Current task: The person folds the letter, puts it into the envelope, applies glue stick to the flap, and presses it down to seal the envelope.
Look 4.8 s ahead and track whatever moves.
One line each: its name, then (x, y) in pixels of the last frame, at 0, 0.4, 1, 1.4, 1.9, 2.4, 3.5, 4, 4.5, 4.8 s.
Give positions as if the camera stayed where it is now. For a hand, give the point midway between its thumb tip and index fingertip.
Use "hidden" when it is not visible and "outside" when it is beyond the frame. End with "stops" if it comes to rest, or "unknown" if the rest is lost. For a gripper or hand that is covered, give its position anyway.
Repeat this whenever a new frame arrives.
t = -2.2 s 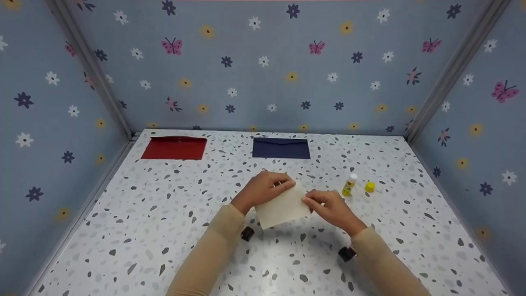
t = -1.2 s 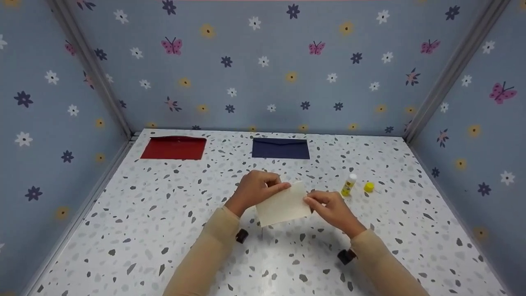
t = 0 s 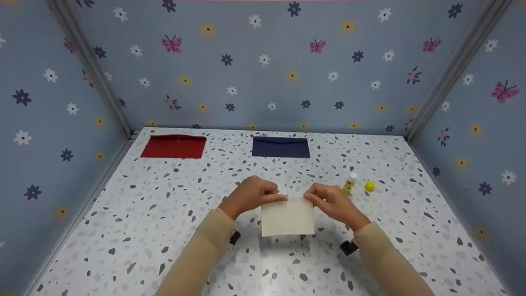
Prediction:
folded cream letter paper: (288, 216) (291, 211) (289, 213) (289, 212) (289, 212) (296, 208) (295, 210) (295, 211) (298, 207) (297, 206)
red envelope: (174, 147) (174, 147) (174, 147) (174, 147) (174, 147) (174, 147) (204, 170) (235, 185) (254, 195) (259, 196)
left hand: (270, 196) (271, 193) (271, 193) (258, 187) (206, 163) (199, 159) (223, 200) (246, 224) (257, 234) (253, 198)

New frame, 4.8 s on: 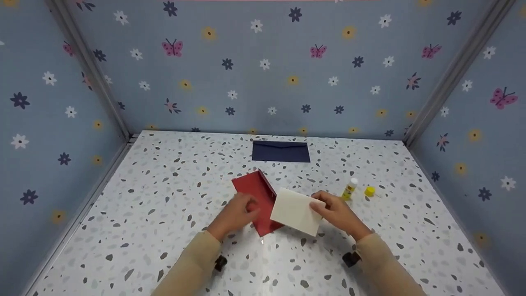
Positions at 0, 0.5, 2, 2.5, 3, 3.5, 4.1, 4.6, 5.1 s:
folded cream letter paper: (298, 211) (280, 220) (299, 195) (300, 177) (315, 169) (316, 169) (305, 181) (303, 181) (298, 176)
red envelope: (260, 201) (261, 197) (261, 182) (276, 187) (280, 190) (283, 192) (283, 190) stops
left hand: (253, 203) (238, 183) (248, 175) (262, 175) (263, 177) (265, 178) (267, 177) stops
right hand: (303, 199) (287, 207) (299, 195) (300, 180) (309, 176) (306, 177) (304, 179) (303, 184) (300, 187)

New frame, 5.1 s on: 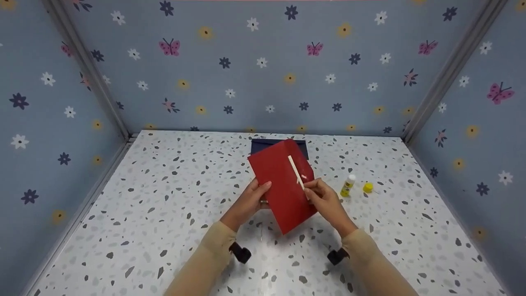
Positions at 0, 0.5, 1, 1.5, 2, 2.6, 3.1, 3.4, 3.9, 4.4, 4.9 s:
red envelope: (283, 186) (288, 189) (283, 180) (280, 178) (286, 194) (284, 206) stops
left hand: (268, 175) (273, 178) (267, 174) (257, 171) (247, 182) (246, 205) (247, 200) (248, 200) (260, 214) (262, 221) (262, 221)
right hand: (298, 184) (297, 179) (298, 179) (306, 179) (312, 180) (309, 192) (308, 189) (307, 189) (307, 188) (313, 189) (345, 193)

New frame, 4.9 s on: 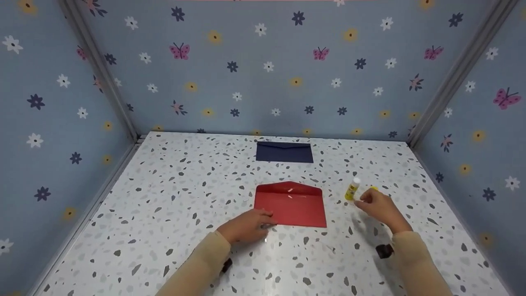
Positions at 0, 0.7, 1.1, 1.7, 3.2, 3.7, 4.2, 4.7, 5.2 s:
yellow glue stick: (353, 189) (352, 189) (351, 190) (337, 184) (280, 188) (297, 189) (297, 189) (271, 189) (294, 189)
right hand: (349, 196) (345, 184) (342, 181) (327, 180) (273, 185) (289, 185) (288, 185) (264, 185) (287, 184)

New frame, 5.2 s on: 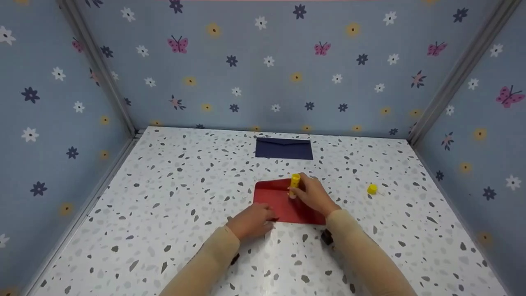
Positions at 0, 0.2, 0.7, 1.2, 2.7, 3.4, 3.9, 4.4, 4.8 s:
yellow glue stick: (293, 186) (308, 186) (309, 187) (321, 179) (341, 187) (343, 188) (334, 185) (327, 188) (326, 190)
left hand: (269, 218) (270, 218) (270, 217) (270, 218) (270, 216) (298, 197) (328, 187) (321, 190) (319, 191)
right hand: (286, 181) (300, 182) (301, 183) (312, 174) (334, 180) (335, 182) (325, 184) (359, 177) (357, 181)

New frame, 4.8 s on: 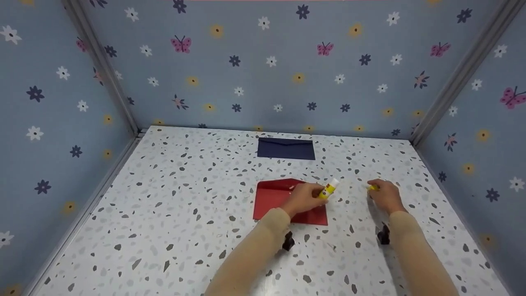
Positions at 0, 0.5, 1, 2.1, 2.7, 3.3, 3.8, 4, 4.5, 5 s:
yellow glue stick: (328, 190) (329, 193) (329, 195) (332, 185) (364, 182) stops
yellow glue stick cap: (372, 187) (342, 183) (338, 187) (341, 177) (369, 174) stops
left hand: (321, 191) (321, 194) (324, 194) (325, 186) (303, 206) (290, 201) (273, 182) (274, 181) (278, 186) (279, 194)
right hand: (360, 181) (336, 177) (333, 181) (327, 180) (356, 176) (361, 179) (356, 169) (334, 171) (294, 184) (295, 195)

